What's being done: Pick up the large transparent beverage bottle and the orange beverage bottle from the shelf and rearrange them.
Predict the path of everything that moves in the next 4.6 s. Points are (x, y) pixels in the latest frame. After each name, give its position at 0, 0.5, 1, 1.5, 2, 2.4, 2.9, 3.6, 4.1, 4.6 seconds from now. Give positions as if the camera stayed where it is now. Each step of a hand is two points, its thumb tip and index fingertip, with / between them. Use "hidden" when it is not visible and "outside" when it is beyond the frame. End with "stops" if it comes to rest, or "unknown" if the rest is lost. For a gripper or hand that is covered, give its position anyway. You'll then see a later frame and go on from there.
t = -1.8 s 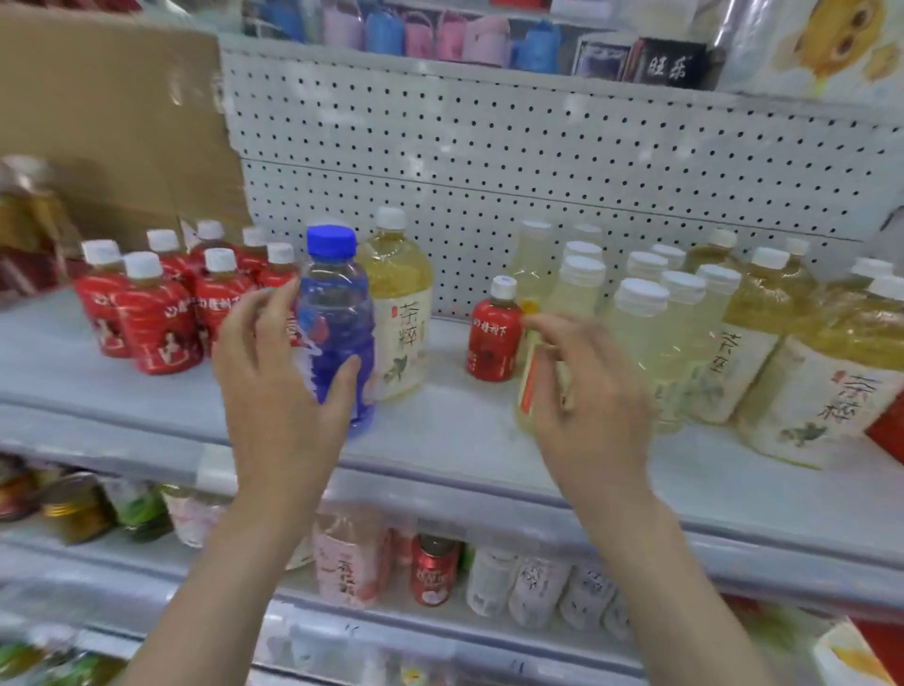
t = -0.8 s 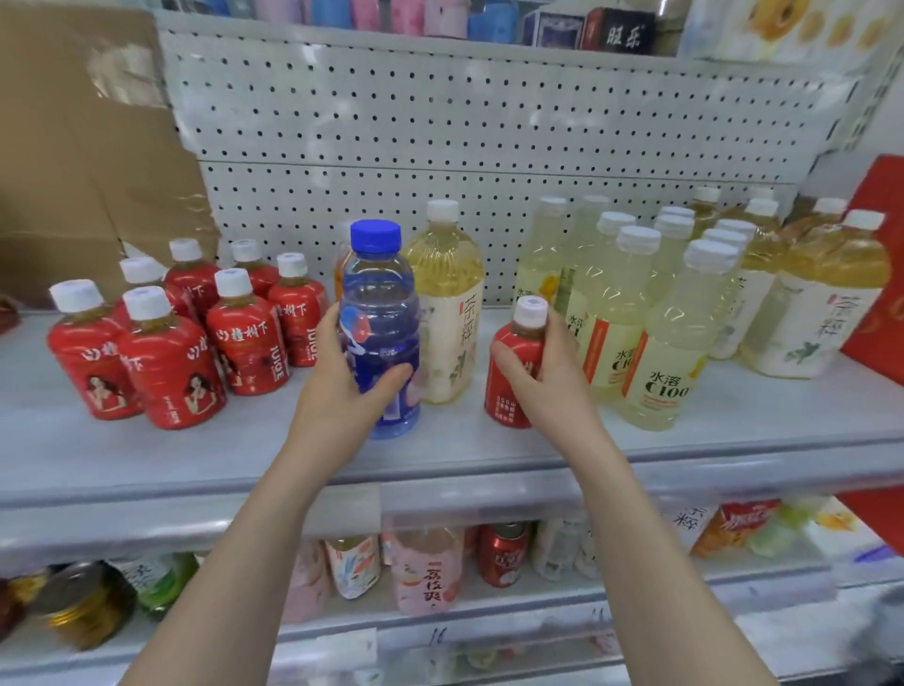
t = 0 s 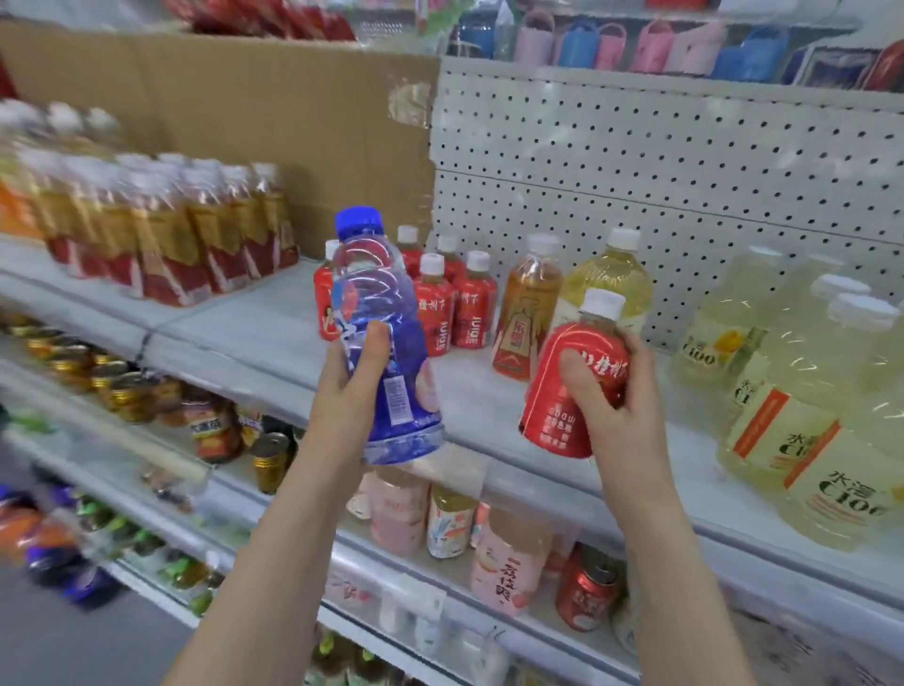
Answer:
blue drink bottle with peach label: (384, 339) (280, 349) (307, 326) (314, 330) (292, 340) (145, 376) outside outside outside outside
small red juice bottle: (576, 376) (422, 340) (410, 331) stops
gold and red energy drink bottle: (527, 310) (527, 310) (508, 312) (476, 331) (463, 333) (270, 360) (30, 306) (29, 222) (64, 222) (74, 212)
left hand: (384, 329)/(388, 324) (267, 339)/(291, 335) (284, 314)/(316, 311) (285, 318)/(319, 318) (256, 323)/(296, 332) (89, 352)/(154, 367) outside outside outside outside
right hand: (565, 357)/(599, 322) (394, 327)/(437, 292) (507, 256)/(570, 221) (463, 260)/(518, 242) (407, 314)/(468, 307) (215, 355)/(272, 321) outside/(38, 266) outside/(39, 188) (23, 210)/(65, 187) outside

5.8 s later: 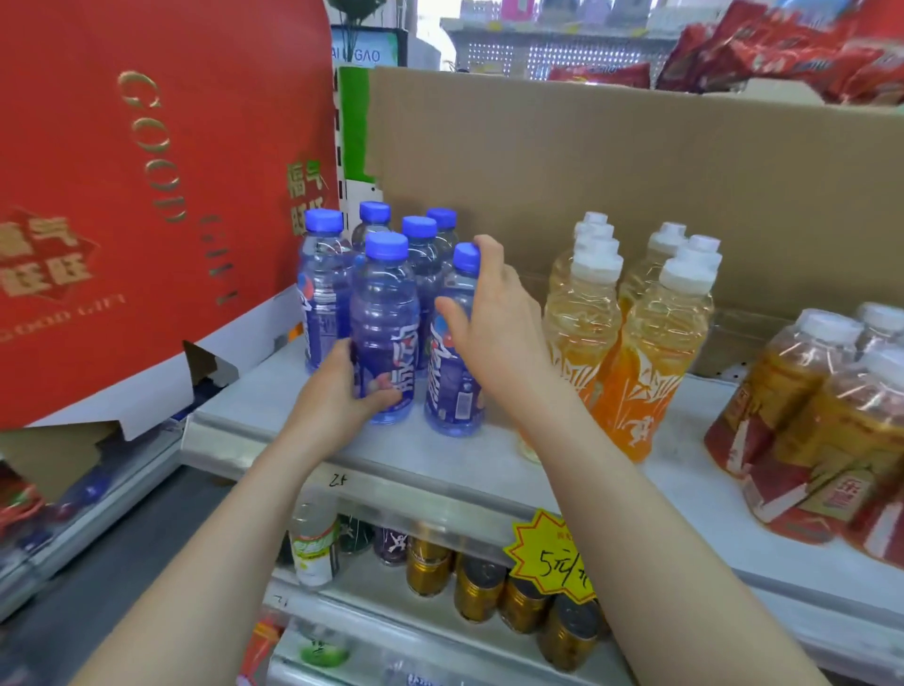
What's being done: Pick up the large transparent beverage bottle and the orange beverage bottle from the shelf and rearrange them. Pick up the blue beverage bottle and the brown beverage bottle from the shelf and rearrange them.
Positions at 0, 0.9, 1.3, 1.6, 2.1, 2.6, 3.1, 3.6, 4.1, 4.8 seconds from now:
left hand: (394, 394)/(376, 357) (439, 445)/(424, 395) (781, 557)/(795, 513) outside outside outside outside outside outside outside
right hand: (443, 296)/(478, 236) (593, 439)/(608, 383) outside outside outside outside outside outside outside outside

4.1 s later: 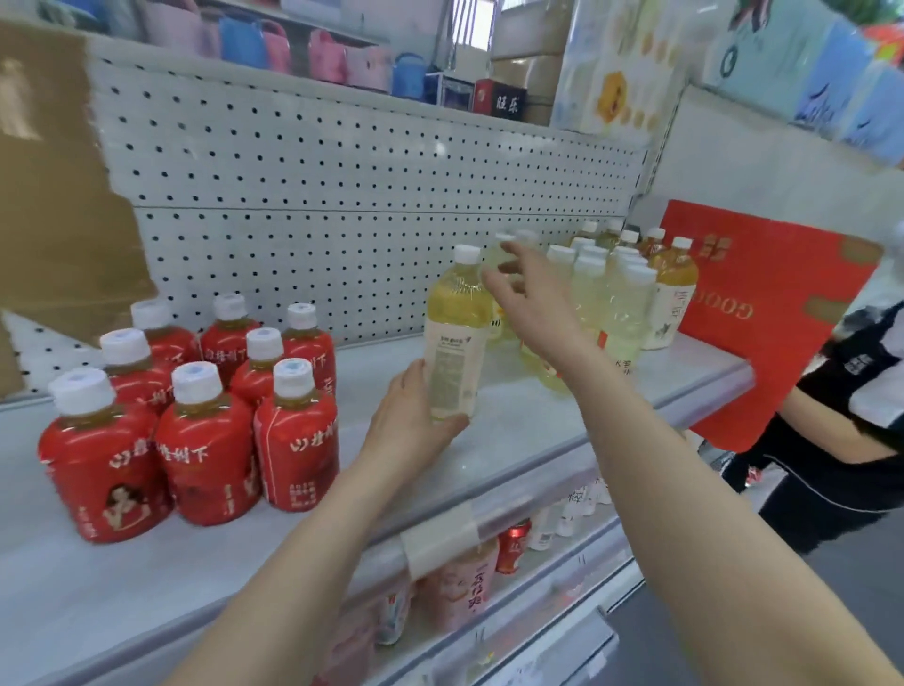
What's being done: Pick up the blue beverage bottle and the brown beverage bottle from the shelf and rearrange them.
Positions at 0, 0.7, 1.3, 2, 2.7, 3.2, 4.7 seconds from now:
large tea bottle with white label: (458, 337) (487, 347) (717, 326) (699, 309) stops
pale lemon C100 bottle: (626, 322) (626, 322) (626, 322) (626, 322) (633, 331) (604, 336) (603, 323)
pale lemon C100 bottle: hidden hidden hidden (634, 311) (634, 311) (600, 334) (598, 332)
pale lemon C100 bottle: hidden hidden hidden (666, 290) (639, 290) (608, 310) (606, 311)
left hand: (465, 414)/(428, 363) (500, 413)/(470, 372) (613, 318)/(605, 271) (641, 285)/(634, 269) (654, 308)/(617, 279) (626, 305)/(586, 281) (618, 318)/(595, 265)
right hand: (482, 266)/(499, 241) (496, 335)/(505, 281) (732, 293)/(754, 258) (707, 293)/(709, 262) (627, 266)/(629, 245) (599, 276)/(588, 271) (674, 291)/(712, 245)

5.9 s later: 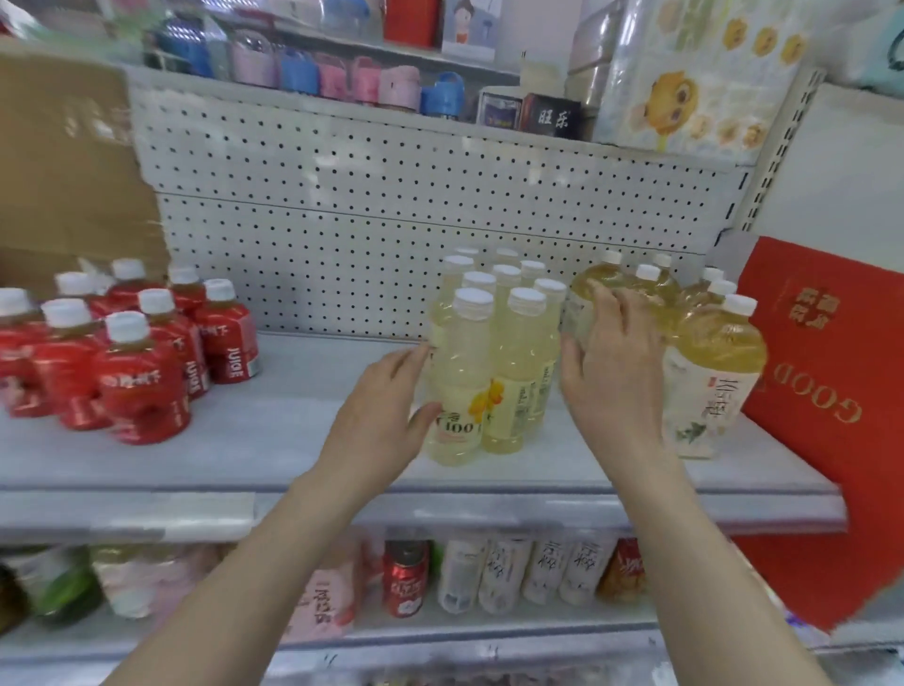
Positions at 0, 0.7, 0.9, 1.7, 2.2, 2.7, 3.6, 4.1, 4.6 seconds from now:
left hand: (439, 397)/(425, 337) (26, 347)/outside (60, 336)/(61, 315) outside outside outside outside outside outside
right hand: (573, 333)/(597, 285) (70, 368)/(122, 300) (103, 378)/(126, 304) outside outside outside outside outside outside

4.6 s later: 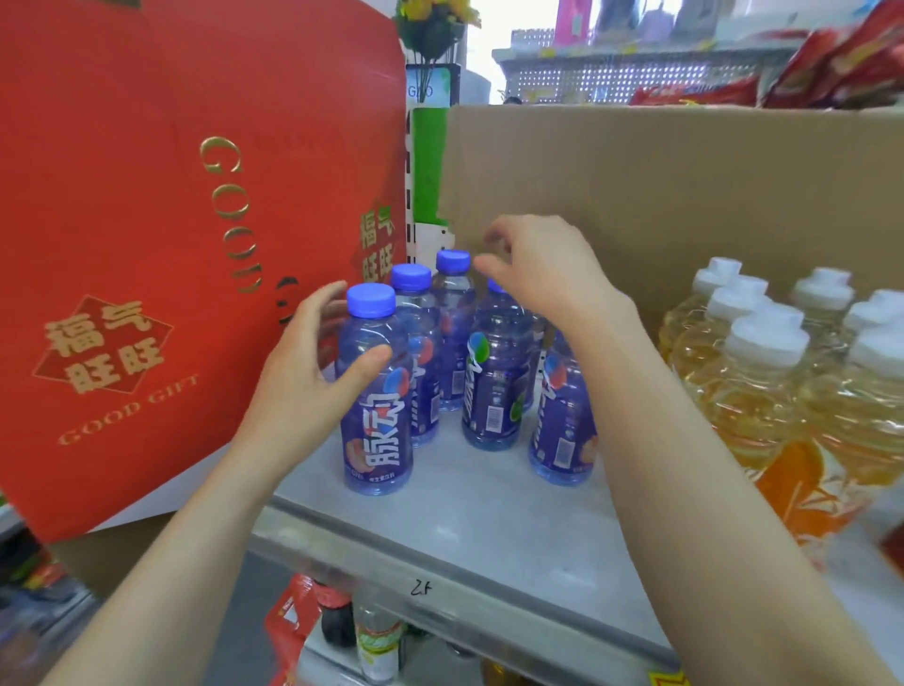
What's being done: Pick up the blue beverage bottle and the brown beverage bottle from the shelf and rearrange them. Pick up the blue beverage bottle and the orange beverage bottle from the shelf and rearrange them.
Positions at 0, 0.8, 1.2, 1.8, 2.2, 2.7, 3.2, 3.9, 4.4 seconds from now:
blue drink bottle with peach label: (565, 403) (565, 403) (565, 403) (504, 377) stops
blue drink bottle with lime label: (497, 368) (472, 380) (449, 409) stops
blue drink bottle: (531, 289) (531, 289) (531, 289) (531, 289) (527, 323) (512, 313) stops
orange sports drink bottle: (825, 463) (825, 463) (825, 463) (825, 463) (825, 463) (825, 463) (825, 463) (825, 463) (851, 501)
left hand: (394, 353)/(357, 286) (388, 327)/(372, 277) (382, 324)/(358, 265) (436, 335)/(441, 297) (445, 348)/(443, 299) (448, 391)/(395, 282) (454, 427)/(395, 301) (719, 419)/(694, 333) (783, 406)/(743, 315)
right hand: (480, 254)/(490, 241) (469, 300)/(453, 278) (524, 255)/(523, 229) (492, 298)/(485, 281) (500, 253)/(511, 270) (509, 259)/(511, 260) (484, 299)/(499, 279) outside outside

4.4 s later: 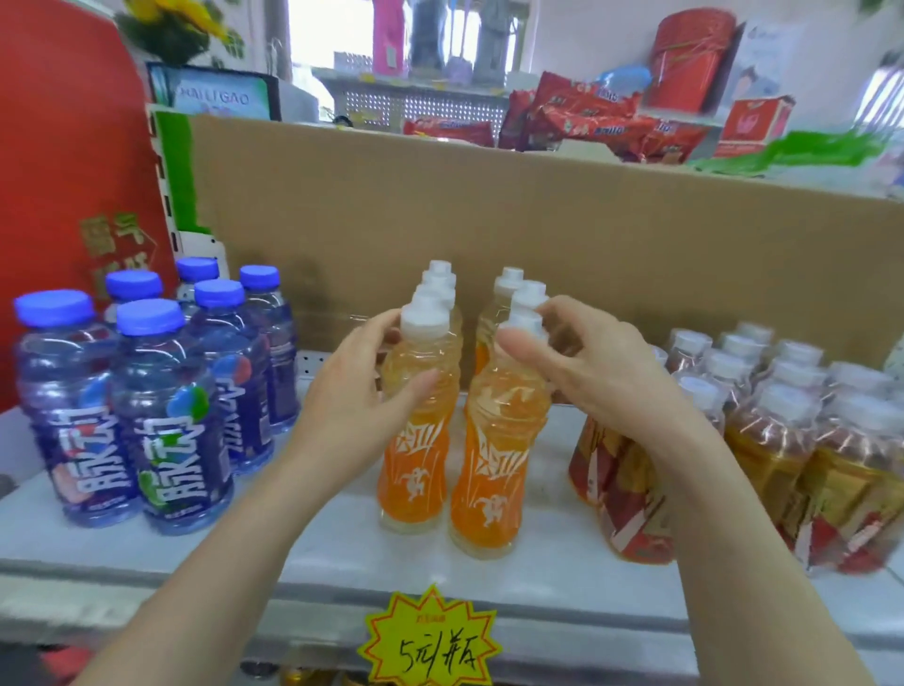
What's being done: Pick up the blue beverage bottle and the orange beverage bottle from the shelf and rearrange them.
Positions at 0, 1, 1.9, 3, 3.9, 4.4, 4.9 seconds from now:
gold and red energy drink bottle: (643, 488) (643, 488) (643, 488) (753, 479) (768, 487) stops
orange sports drink bottle: (499, 436) (515, 427) stops
gold and red energy drink bottle: hidden hidden (759, 484) (876, 499) (859, 504) stops
left hand: (439, 369)/(413, 302) (454, 362)/(427, 272) (560, 424)/(569, 356) (798, 494)/(756, 416) (829, 432)/(794, 375) (840, 437)/(800, 376) (861, 441)/(798, 375)
right hand: (499, 327)/(522, 333) (565, 275)/(535, 290) (795, 408)/(844, 363) (870, 421)/(836, 383) outside/(890, 401) outside outside

